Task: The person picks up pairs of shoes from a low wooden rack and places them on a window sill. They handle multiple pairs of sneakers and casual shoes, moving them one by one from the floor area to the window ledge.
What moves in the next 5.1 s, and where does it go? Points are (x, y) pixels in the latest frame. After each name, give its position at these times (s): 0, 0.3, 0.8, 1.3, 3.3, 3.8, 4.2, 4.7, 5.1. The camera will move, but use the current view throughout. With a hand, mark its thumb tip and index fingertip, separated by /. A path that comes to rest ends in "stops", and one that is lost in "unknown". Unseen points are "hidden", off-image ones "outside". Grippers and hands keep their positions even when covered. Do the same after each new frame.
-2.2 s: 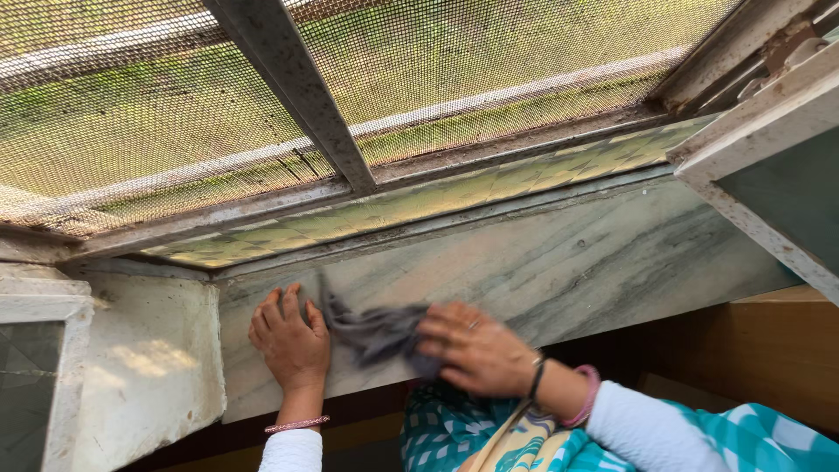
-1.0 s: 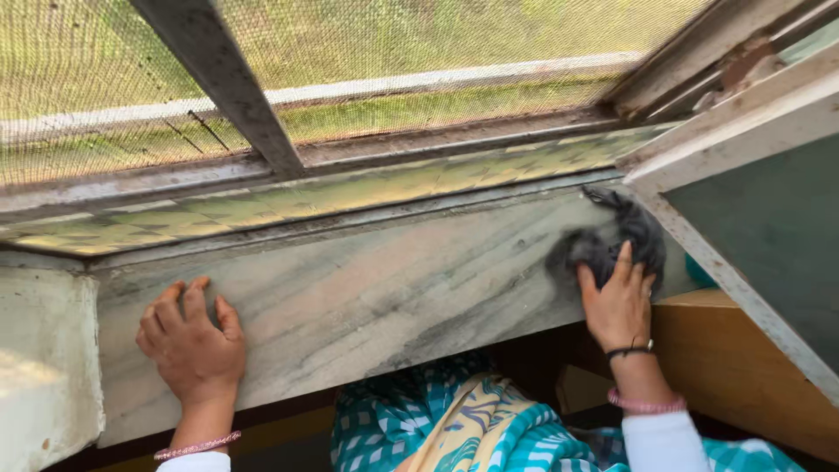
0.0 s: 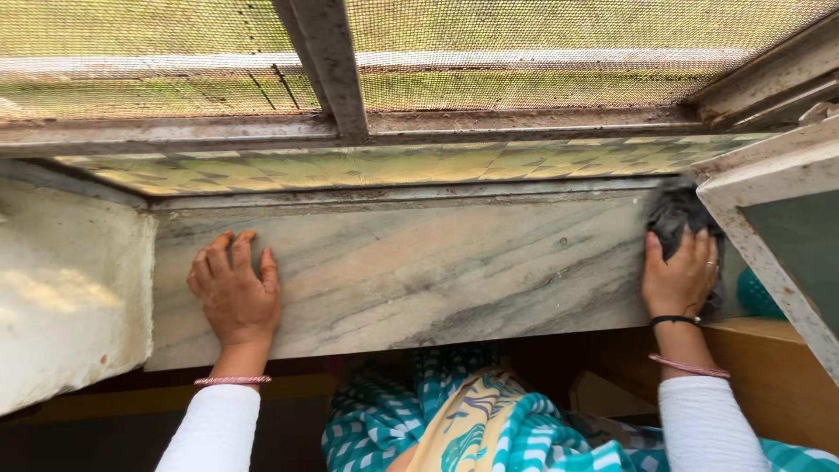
dark grey cloth: (682, 223) (450, 227) (337, 248) (154, 273) hidden hidden hidden hidden hidden
left hand: (267, 251)/(249, 235) (269, 256)/(250, 239) (414, 291)/(418, 261) (181, 301)/(159, 278) unknown
right hand: (639, 233)/(681, 224) (409, 280)/(411, 242) (468, 265)/(470, 251) (468, 276)/(472, 263) outside outside outside outside outside

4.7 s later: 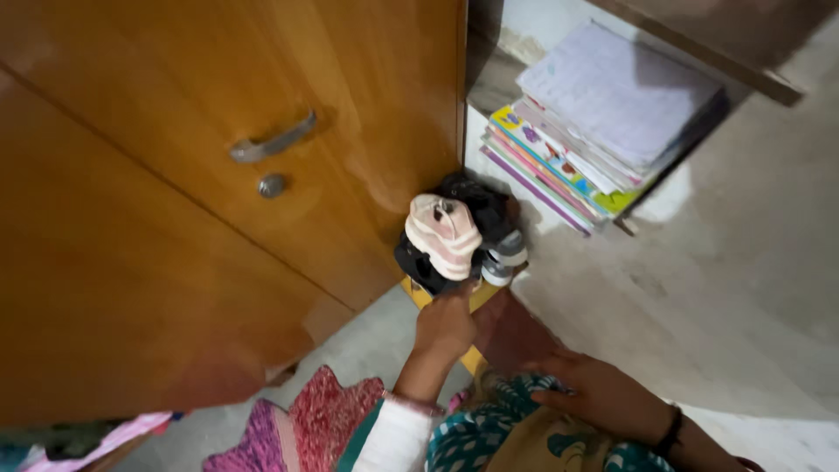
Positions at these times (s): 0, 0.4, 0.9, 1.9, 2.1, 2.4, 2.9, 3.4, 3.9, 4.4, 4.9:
pink and white sneaker: (446, 228) (436, 234) (420, 238) (526, 280) (561, 306) (585, 348) (613, 407) outside outside outside outside
left hand: (479, 312)/(471, 283) (459, 248)/(433, 222) (432, 250)/(421, 236) (503, 336)/(498, 334) (525, 368)/(525, 364) (520, 354)/(511, 324) (582, 418)/(583, 404) outside outside outside outside
right hand: (542, 405)/(527, 377) (532, 333)/(519, 313) (538, 320)/(529, 302) (532, 319)/(529, 301) (578, 355)/(565, 323) (616, 411)/(602, 368) outside/(634, 447) outside outside outside outside

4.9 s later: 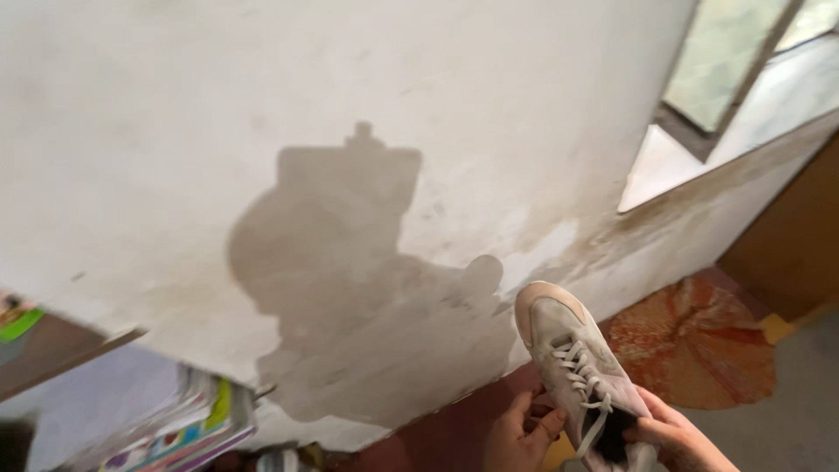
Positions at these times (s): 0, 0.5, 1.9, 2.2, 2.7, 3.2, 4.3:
pink and white sneaker: (579, 374) (777, 340) outside outside outside outside outside
left hand: (564, 410)/(550, 388) (778, 367)/(736, 335) outside outside outside outside outside
right hand: (634, 424)/(613, 389) (818, 407)/(785, 367) outside outside outside outside outside

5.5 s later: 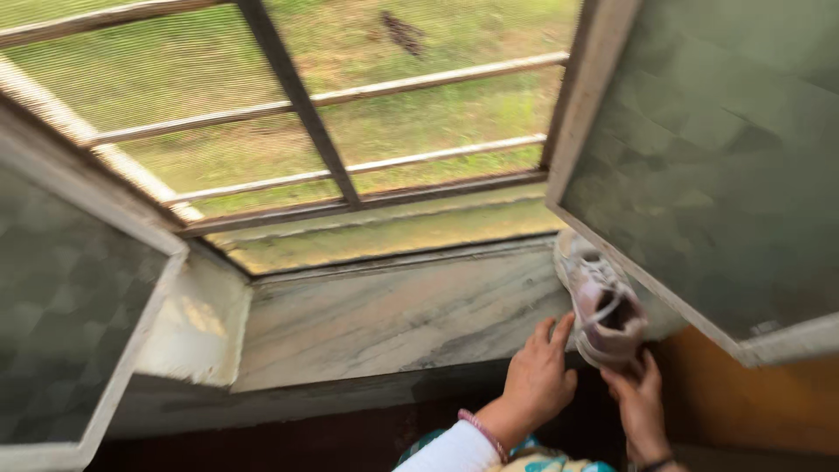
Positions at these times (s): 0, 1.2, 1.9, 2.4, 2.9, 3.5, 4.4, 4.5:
left hand: (569, 377)/(568, 315) outside outside outside outside outside outside outside
right hand: (606, 371)/(636, 347) outside/(367, 468) outside outside outside outside outside outside

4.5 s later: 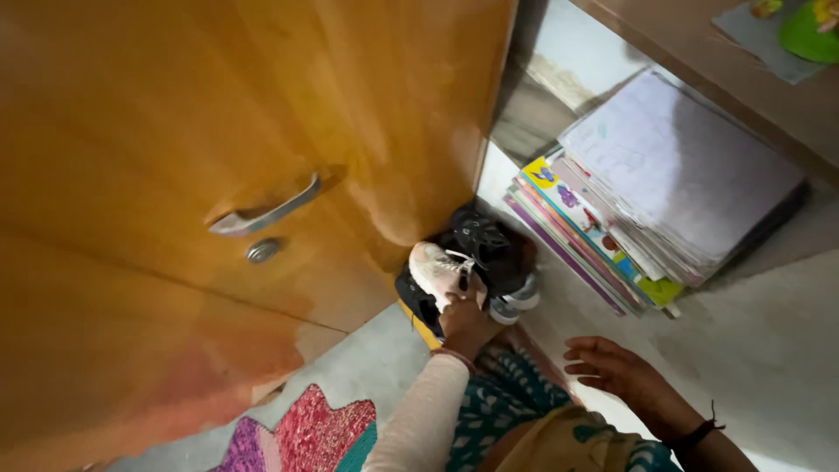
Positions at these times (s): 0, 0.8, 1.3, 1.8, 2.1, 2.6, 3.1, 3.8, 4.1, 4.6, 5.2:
pink and white sneaker: (444, 274) (455, 271) (526, 268) (571, 323) (586, 410) outside outside outside outside outside outside
left hand: (509, 321)/(471, 271) (470, 293)/(471, 282) (514, 343)/(518, 338) (528, 337)/(520, 309) (560, 335)/(549, 304) (604, 393)/(587, 357) outside outside outside outside outside
right hand: (589, 352)/(570, 348) (612, 344)/(590, 332) (576, 329)/(568, 309) (603, 391)/(593, 365) (646, 463)/(632, 423) outside outside outside outside outside outside

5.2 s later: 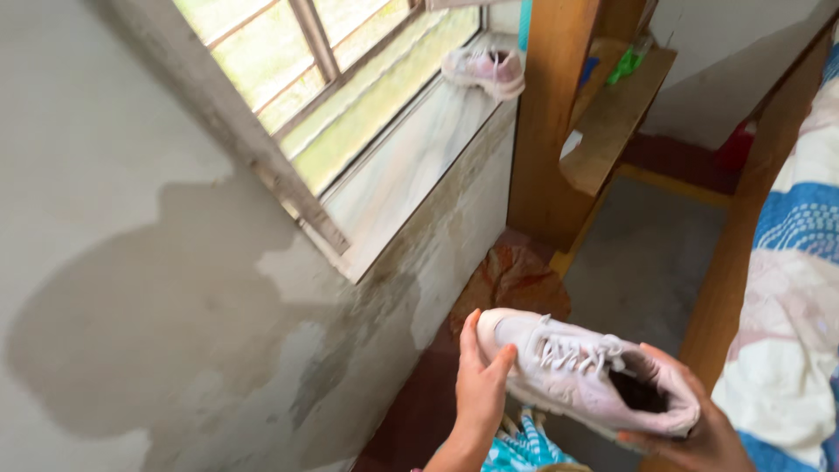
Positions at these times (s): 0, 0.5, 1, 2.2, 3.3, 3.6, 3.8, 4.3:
pink and white sneaker: (484, 69) (484, 69) (484, 69) (481, 31) (485, 38) (487, 35) (486, 34) (485, 49)
pink and white sneaker: (585, 374) (578, 250) (527, 119) (477, 53) (471, 49) (468, 51) (466, 52) (466, 43)
left hand: (512, 346)/(479, 310) (504, 243)/(480, 232) (516, 127)/(500, 142) (498, 47)/(464, 67) (488, 45)/(450, 67) (482, 46)/(451, 69) (480, 51)/(451, 70) (502, 58)/(459, 57)
right hand: (625, 435)/(643, 354) (607, 275)/(594, 228) (549, 133)/(561, 108) (501, 39)/(495, 32) (500, 31)/(499, 24) (499, 35)/(500, 22) (503, 38)/(505, 13) (509, 57)/(510, 28)

